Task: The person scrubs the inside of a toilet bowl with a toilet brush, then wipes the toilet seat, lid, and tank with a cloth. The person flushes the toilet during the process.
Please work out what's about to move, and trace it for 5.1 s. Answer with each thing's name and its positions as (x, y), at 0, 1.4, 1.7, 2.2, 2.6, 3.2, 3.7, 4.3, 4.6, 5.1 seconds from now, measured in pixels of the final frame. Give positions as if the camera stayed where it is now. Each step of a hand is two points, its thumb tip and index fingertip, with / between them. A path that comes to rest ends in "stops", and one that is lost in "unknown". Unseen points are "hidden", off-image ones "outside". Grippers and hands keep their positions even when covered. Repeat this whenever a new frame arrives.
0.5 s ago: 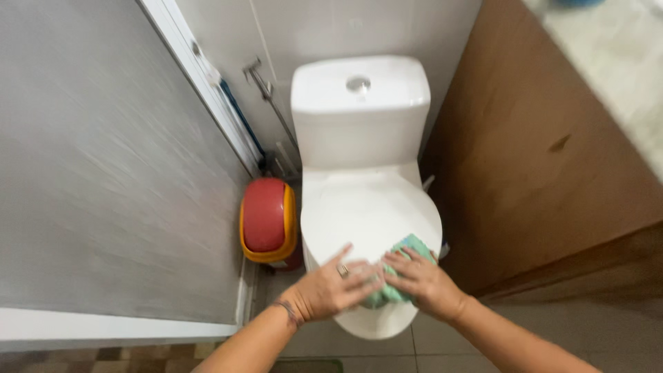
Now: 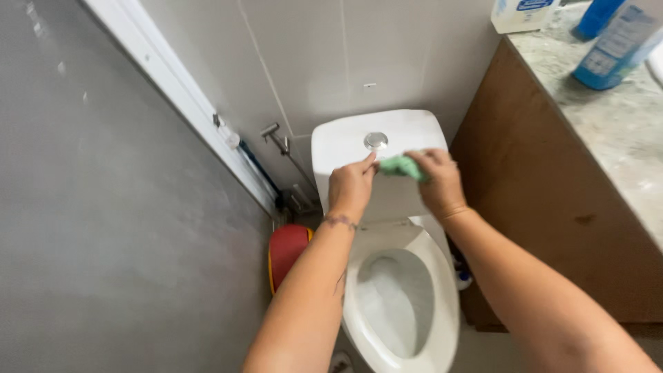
green cleaning cloth: (402, 167) (411, 227) (405, 133) (357, 213) (395, 156) (426, 213) (367, 206) (420, 211) (424, 218) (440, 257)
white toilet lid: (392, 195) (407, 168) (403, 171) (399, 150) (402, 150) (403, 152) (405, 152) (414, 148) (391, 176) (391, 176)
left hand: (378, 165)/(376, 154) (379, 96)/(366, 113) (381, 99)/(374, 110) (376, 80)/(372, 90) (377, 80)/(372, 91) (377, 85)/(373, 98) (377, 85)/(372, 98) (380, 92)/(374, 105) (341, 128)/(331, 119) (342, 247)/(331, 233)
right hand: (422, 171)/(408, 155) (426, 213)/(423, 225) (376, 138)/(409, 140) (359, 228)/(343, 224) (382, 170)/(384, 158) (415, 208)/(430, 214) (427, 190)/(433, 195) (424, 189)/(430, 191) (414, 227)/(426, 213) (434, 278)/(438, 253)

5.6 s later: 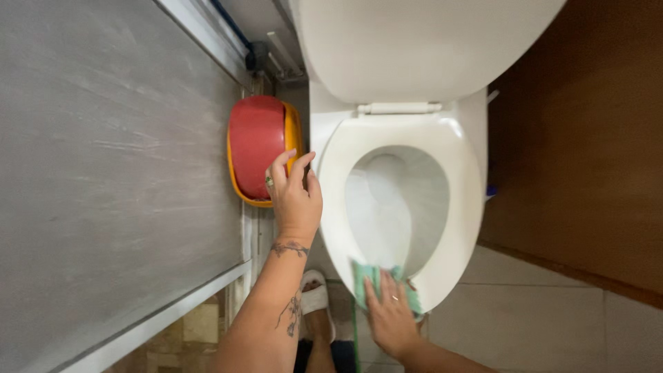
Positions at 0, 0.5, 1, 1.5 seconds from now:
green cleaning cloth: (381, 283) (368, 120) (354, 243) (463, 200)
left hand: (312, 175)/(312, 157) (286, 174)/(288, 157) (315, 199)/(310, 180) (340, 214)/(323, 184)
right hand: (366, 305)/(369, 271) (344, 133)/(368, 107) (348, 262)/(344, 234) (447, 210)/(475, 184)

